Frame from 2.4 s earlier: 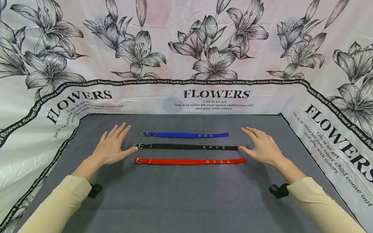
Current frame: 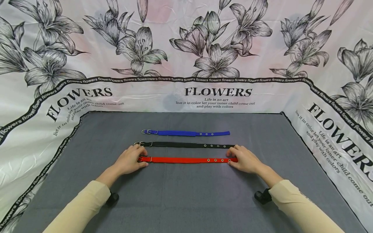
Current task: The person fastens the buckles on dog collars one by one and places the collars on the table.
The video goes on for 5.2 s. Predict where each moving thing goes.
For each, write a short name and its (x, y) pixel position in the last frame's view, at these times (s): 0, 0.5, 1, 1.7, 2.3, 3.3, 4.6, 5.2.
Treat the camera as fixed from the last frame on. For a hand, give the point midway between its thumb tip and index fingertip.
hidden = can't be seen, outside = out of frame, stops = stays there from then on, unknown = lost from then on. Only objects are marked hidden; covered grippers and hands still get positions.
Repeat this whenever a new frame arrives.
red dog collar: (189, 160) (189, 160) (188, 156) (187, 148) (185, 150) (186, 156) (188, 165) (189, 169)
left hand: (151, 160) (150, 161) (147, 156) (144, 150) (142, 141) (154, 130) (173, 127) (181, 130)
right hand: (230, 159) (230, 160) (230, 155) (233, 149) (232, 144) (220, 133) (205, 134) (198, 138)

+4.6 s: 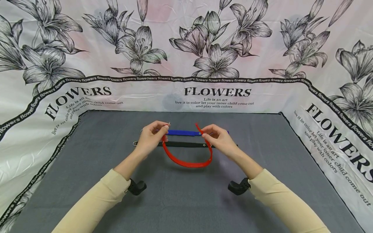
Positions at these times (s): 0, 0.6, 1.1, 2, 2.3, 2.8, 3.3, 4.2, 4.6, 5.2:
red dog collar: (188, 164) (188, 168) (187, 168) (187, 167) (187, 167) (188, 167) (188, 170) (187, 169) (186, 173) (184, 168)
left hand: (172, 127) (180, 130) (184, 134) (185, 139) (185, 137) (186, 136) (187, 136) (181, 129) (182, 130) (186, 138)
right hand: (204, 134) (197, 138) (193, 140) (193, 140) (193, 139) (193, 139) (190, 138) (190, 136) (189, 138) (193, 133)

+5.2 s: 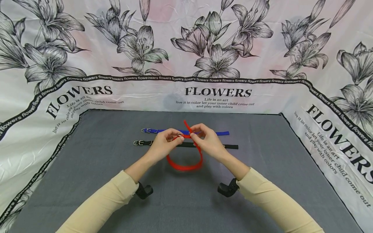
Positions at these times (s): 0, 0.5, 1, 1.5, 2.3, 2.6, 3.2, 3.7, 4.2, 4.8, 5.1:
red dog collar: (185, 168) (182, 165) (180, 164) (179, 162) (177, 165) (178, 166) (179, 164) (176, 162) (177, 165) (177, 167) (175, 168)
left hand: (187, 137) (186, 136) (185, 135) (185, 133) (186, 133) (184, 130) (177, 124) (173, 122) (176, 123) (183, 137) (184, 139)
right hand: (193, 133) (192, 130) (191, 133) (192, 136) (189, 138) (189, 137) stops

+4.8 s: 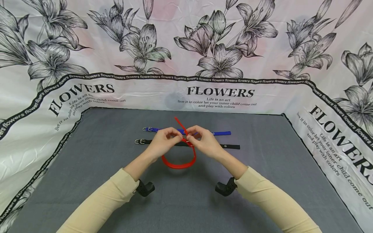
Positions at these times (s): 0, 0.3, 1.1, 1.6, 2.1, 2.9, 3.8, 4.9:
right hand: (189, 135) (189, 136) (188, 136) (192, 132) (193, 131) (194, 131) (196, 132) (196, 136)

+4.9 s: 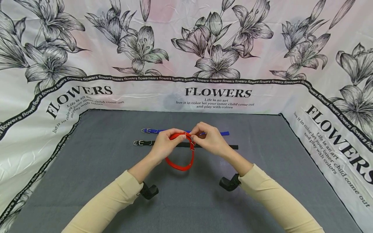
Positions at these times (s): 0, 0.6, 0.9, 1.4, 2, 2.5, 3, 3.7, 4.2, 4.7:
red dog collar: (179, 166) (180, 167) (180, 167) (179, 167) (177, 161) (179, 160) (177, 160) (158, 167) (147, 171) (139, 175)
left hand: (189, 134) (188, 134) (188, 134) (185, 134) (177, 128) (177, 130) (168, 137) (149, 146) (139, 151) (132, 155)
right hand: (194, 136) (194, 135) (193, 137) (192, 137) (192, 143) (195, 142) (192, 141) (174, 148) (163, 152) (156, 156)

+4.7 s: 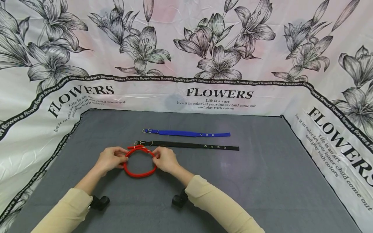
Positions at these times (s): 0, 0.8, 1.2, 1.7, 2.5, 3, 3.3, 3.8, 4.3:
left hand: (132, 155) (130, 156) (132, 145) (144, 135) (158, 132) (157, 138) (157, 141) (156, 144) (155, 144)
right hand: (156, 156) (155, 155) (158, 149) (171, 143) (205, 138) (219, 141) (223, 144) (227, 147) (227, 146)

